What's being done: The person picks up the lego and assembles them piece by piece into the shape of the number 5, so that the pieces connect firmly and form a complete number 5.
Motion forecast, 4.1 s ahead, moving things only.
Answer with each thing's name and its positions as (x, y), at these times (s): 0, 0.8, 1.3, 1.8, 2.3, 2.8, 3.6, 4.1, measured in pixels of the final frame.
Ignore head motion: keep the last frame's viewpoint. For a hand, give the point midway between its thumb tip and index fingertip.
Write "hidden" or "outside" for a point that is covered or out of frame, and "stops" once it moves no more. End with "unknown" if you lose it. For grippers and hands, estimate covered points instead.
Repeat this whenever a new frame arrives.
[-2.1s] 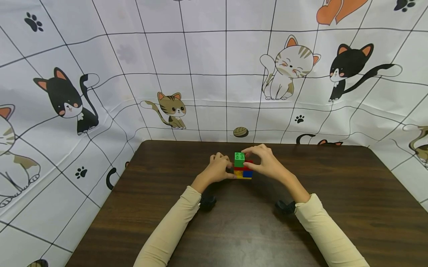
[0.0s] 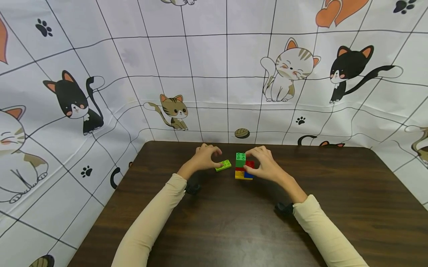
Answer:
lime green flat lego plate: (223, 165) (224, 164) (223, 165) (222, 165) (222, 162) (226, 147) (244, 150) (246, 152)
left hand: (220, 160) (221, 165) (217, 167) (214, 169) (214, 163) (217, 150) (234, 151) (235, 153)

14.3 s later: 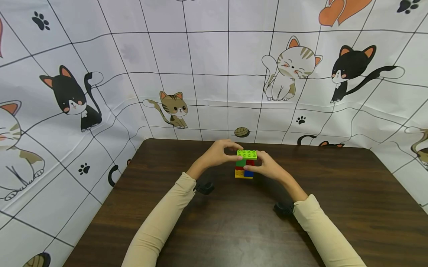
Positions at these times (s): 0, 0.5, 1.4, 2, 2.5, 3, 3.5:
green square lego brick: (241, 162) (244, 162) (242, 162) (242, 158) (243, 154) (243, 151) (242, 150)
lime green flat lego plate: (247, 154) (248, 155) (248, 154) (248, 151) (248, 146) (248, 142) (248, 142)
right hand: (242, 163) (244, 163) (252, 165) (252, 164) (253, 161) stops

